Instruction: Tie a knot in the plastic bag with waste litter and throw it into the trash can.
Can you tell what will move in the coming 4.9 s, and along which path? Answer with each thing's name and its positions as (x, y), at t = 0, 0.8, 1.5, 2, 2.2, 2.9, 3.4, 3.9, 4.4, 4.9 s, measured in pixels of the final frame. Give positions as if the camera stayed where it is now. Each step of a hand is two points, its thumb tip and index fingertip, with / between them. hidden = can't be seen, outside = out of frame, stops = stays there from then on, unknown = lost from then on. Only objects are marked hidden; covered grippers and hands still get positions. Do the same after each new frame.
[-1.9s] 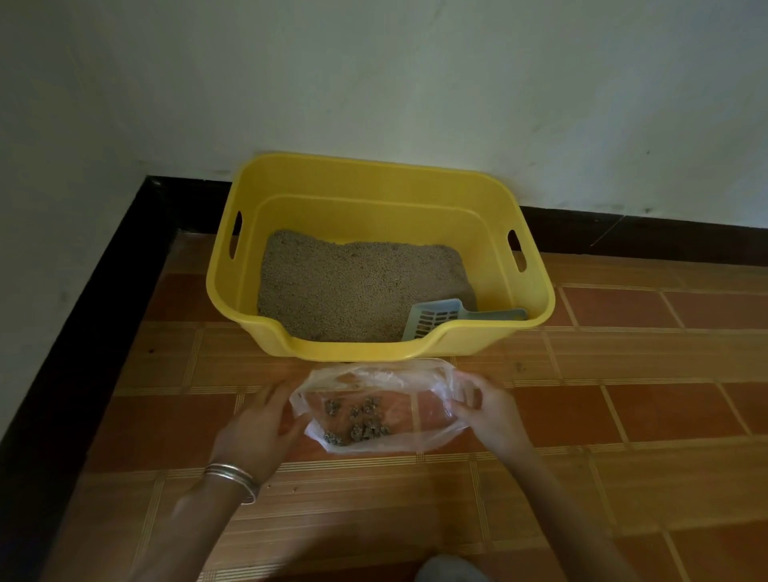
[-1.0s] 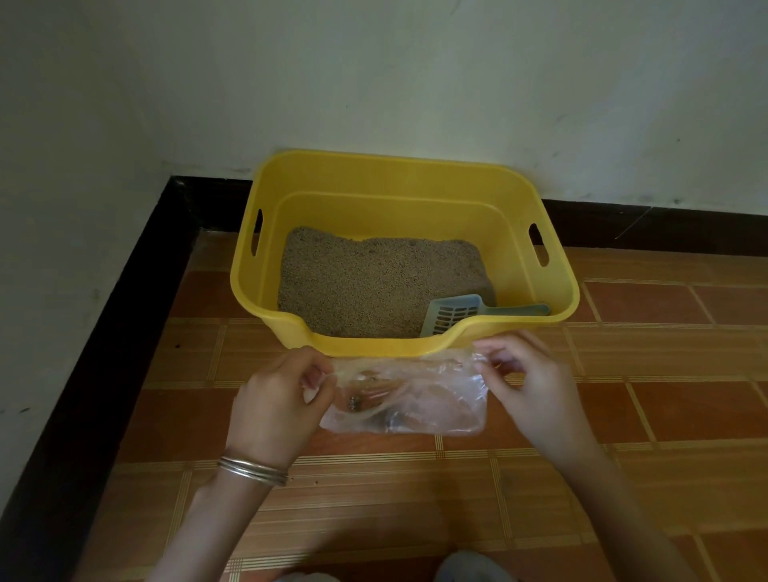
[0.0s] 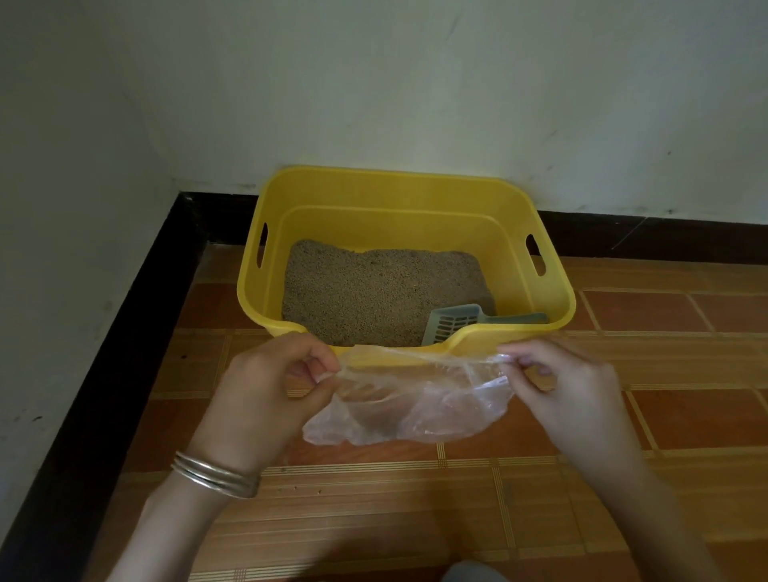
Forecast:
clear plastic bag with waste litter: (408, 398) (402, 367) (386, 378) (378, 388) (377, 390) (377, 394) (390, 390) (393, 394) (389, 393) (377, 397)
left hand: (333, 385)/(337, 373) (388, 326)/(390, 311) (377, 340)/(360, 338) (373, 362)/(369, 347) (378, 358)/(378, 338) (382, 361)/(380, 360) (381, 376)/(376, 371) (380, 375)/(365, 357) (380, 354)/(386, 362) (368, 369)/(366, 358)
right hand: (506, 372)/(498, 352) (433, 308)/(425, 298) (403, 338)/(407, 335) (395, 353)/(404, 338) (395, 353)/(409, 345) (388, 365)/(389, 364) (403, 357)/(402, 370) (393, 370)/(405, 375) (395, 364)/(406, 368) (398, 361)/(401, 364)

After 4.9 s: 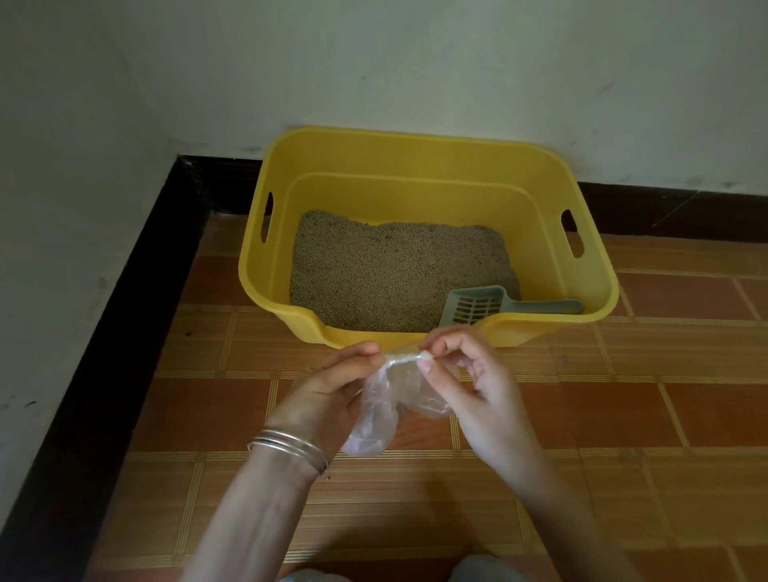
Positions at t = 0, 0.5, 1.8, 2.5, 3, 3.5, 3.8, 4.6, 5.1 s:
clear plastic bag with waste litter: (394, 398) (375, 392) (392, 426) (406, 413) (498, 370) hidden hidden hidden hidden
left hand: (384, 367)/(382, 356) (290, 383)/(277, 382) (388, 402)/(395, 368) (371, 382)/(357, 336) (413, 331)/(393, 286) unknown
right hand: (418, 359)/(421, 361) (480, 375)/(477, 376) (391, 391)/(413, 364) (435, 367)/(441, 354) (522, 288)/(507, 276) unknown

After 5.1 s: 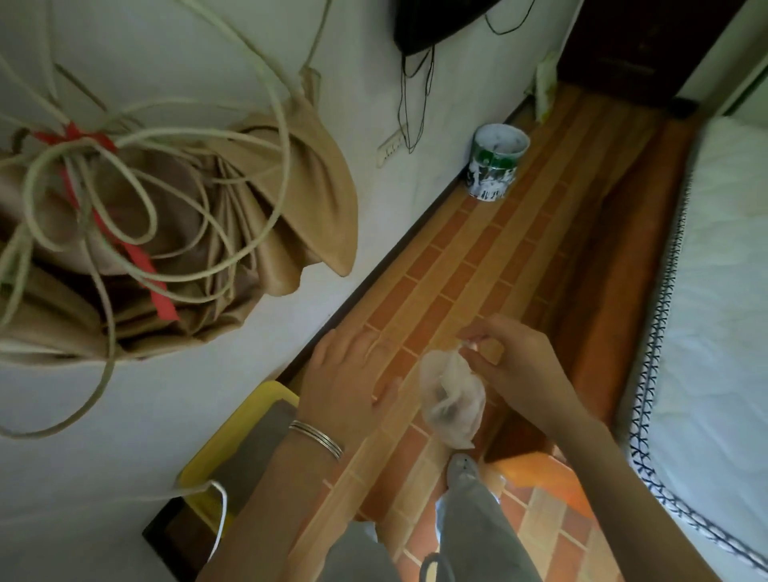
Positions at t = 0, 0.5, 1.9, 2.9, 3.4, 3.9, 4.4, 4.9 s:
clear plastic bag with waste litter: (452, 396) (510, 294) (553, 193) (590, 140) (580, 91) (565, 103) (548, 87) (532, 107)
left hand: (397, 376)/(387, 352) (511, 250)/(494, 239) (548, 91)/(538, 92) (600, 45)/(588, 50) (597, 14)/(587, 21) (579, 27)/(573, 20) (579, 18)/(566, 26) (555, 38)/(543, 48)
right hand: (461, 351)/(456, 340) (566, 220)/(562, 211) (602, 73)/(601, 66) (642, 27)/(641, 23) (628, 1)/outside (609, 1)/outside (590, 2)/(587, 0) (563, 27)/(560, 26)

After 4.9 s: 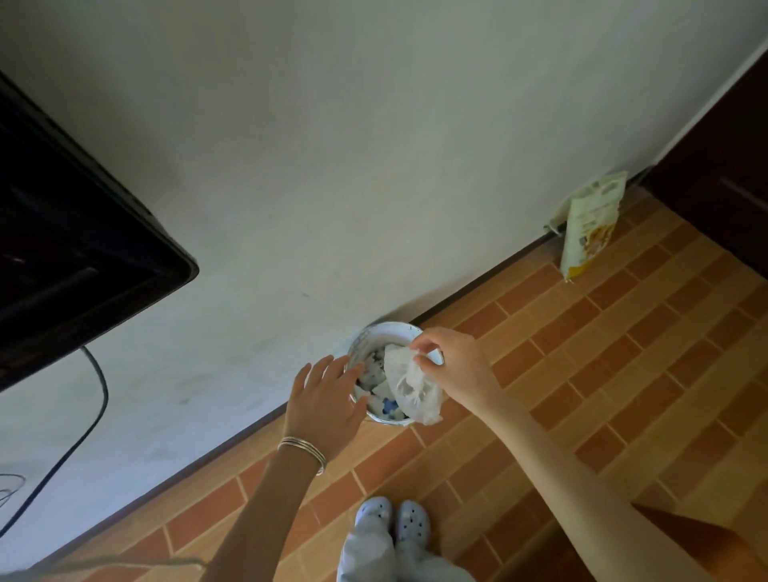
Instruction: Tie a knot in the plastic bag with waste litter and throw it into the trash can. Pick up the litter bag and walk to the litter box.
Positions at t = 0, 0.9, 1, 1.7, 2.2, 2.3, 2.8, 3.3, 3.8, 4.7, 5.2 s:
clear plastic bag with waste litter: (413, 384) (396, 386) (396, 386) (396, 386) hidden hidden hidden hidden hidden hidden hidden
left hand: (362, 398)/(354, 382) (361, 376)/(355, 359) (362, 375)/(357, 354) (424, 392)/(423, 334) (500, 371)/(492, 328) (539, 361)/(528, 321) (713, 275)/(693, 241) (739, 200)/(713, 185) outside/(744, 106) outside outside/(741, 83)
right hand: (416, 356)/(411, 349) (419, 368)/(420, 334) (426, 375)/(430, 336) (504, 399)/(527, 338) (577, 395)/(599, 338) (606, 384)/(627, 327) outside outside outside outside outside

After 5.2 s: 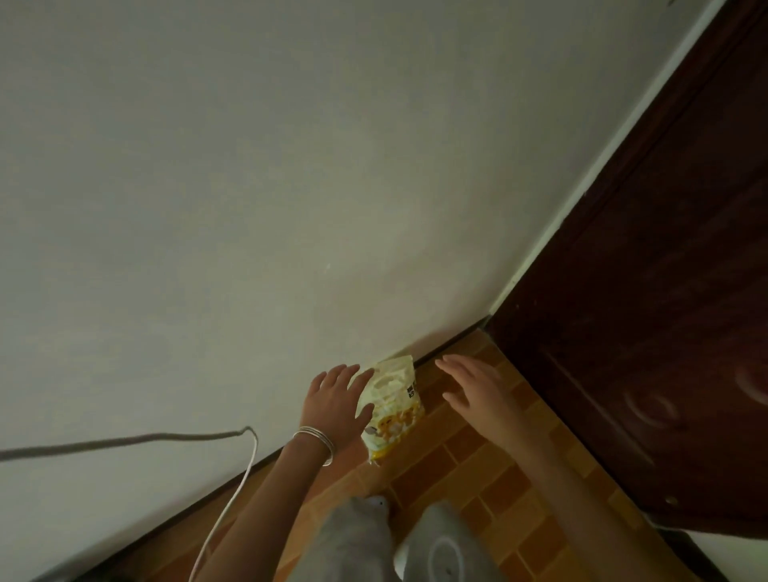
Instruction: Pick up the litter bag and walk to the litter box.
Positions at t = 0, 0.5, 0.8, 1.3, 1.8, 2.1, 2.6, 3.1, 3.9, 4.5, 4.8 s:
pale yellow cat litter bag: (391, 406) (391, 406) (391, 406) (391, 406) (386, 407) (389, 410) (398, 378) (363, 384) outside outside outside
left hand: (371, 408)/(366, 389) (389, 389)/(374, 374) (400, 383)/(379, 364) (365, 395)/(350, 378) (365, 413)/(349, 392) (374, 411)/(367, 401) (368, 383)/(362, 382) (321, 386)/(316, 378) outside outside unknown
right hand: (443, 389)/(435, 354) (443, 352)/(426, 329) (451, 347)/(434, 329) (406, 372)/(398, 351) (399, 383)/(400, 377) (401, 390)/(401, 388) (414, 346)/(415, 339) (385, 328)/(379, 322) outside/(187, 567) outside outside

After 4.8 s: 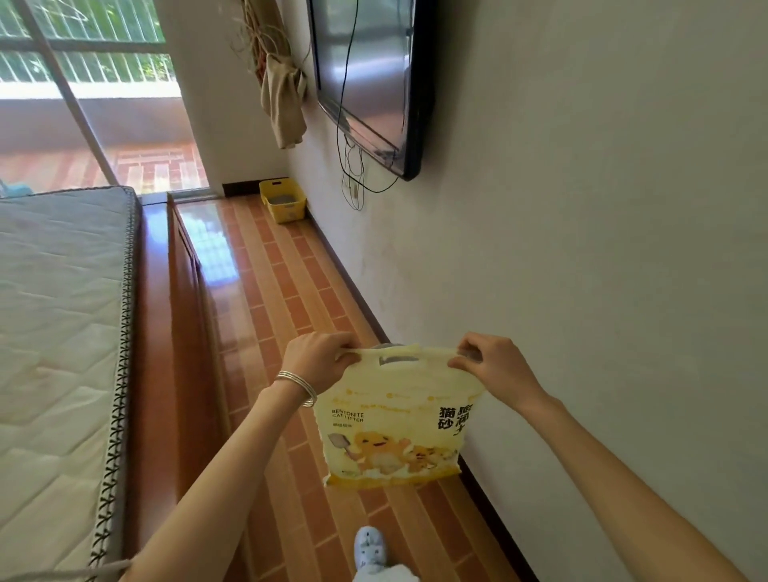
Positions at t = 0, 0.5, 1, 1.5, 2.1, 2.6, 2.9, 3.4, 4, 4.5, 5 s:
pale yellow cat litter bag: (394, 415) (344, 288) (283, 227) (219, 196) (208, 151) (198, 126) (182, 111) (167, 97) (186, 86) (186, 79) (174, 67)
left hand: (357, 347)/(355, 348) (311, 261)/(310, 264) (257, 210)/(256, 214) (205, 183)/(206, 186) (191, 149)/(191, 151) (186, 124)/(187, 125) (177, 109)/(179, 111) (168, 100)/(170, 103) (182, 93)/(184, 95) (187, 93)/(188, 95) (182, 80)/(184, 82)
right hand: (447, 364)/(463, 361) (386, 253)/(404, 256) (322, 202)/(330, 206) (265, 176)/(274, 180) (237, 140)/(245, 139) (226, 122)/(232, 120) (210, 109)/(214, 107) (198, 104)/(200, 104) (209, 95)/(211, 94) (211, 94)/(213, 94) (202, 86)/(203, 86)

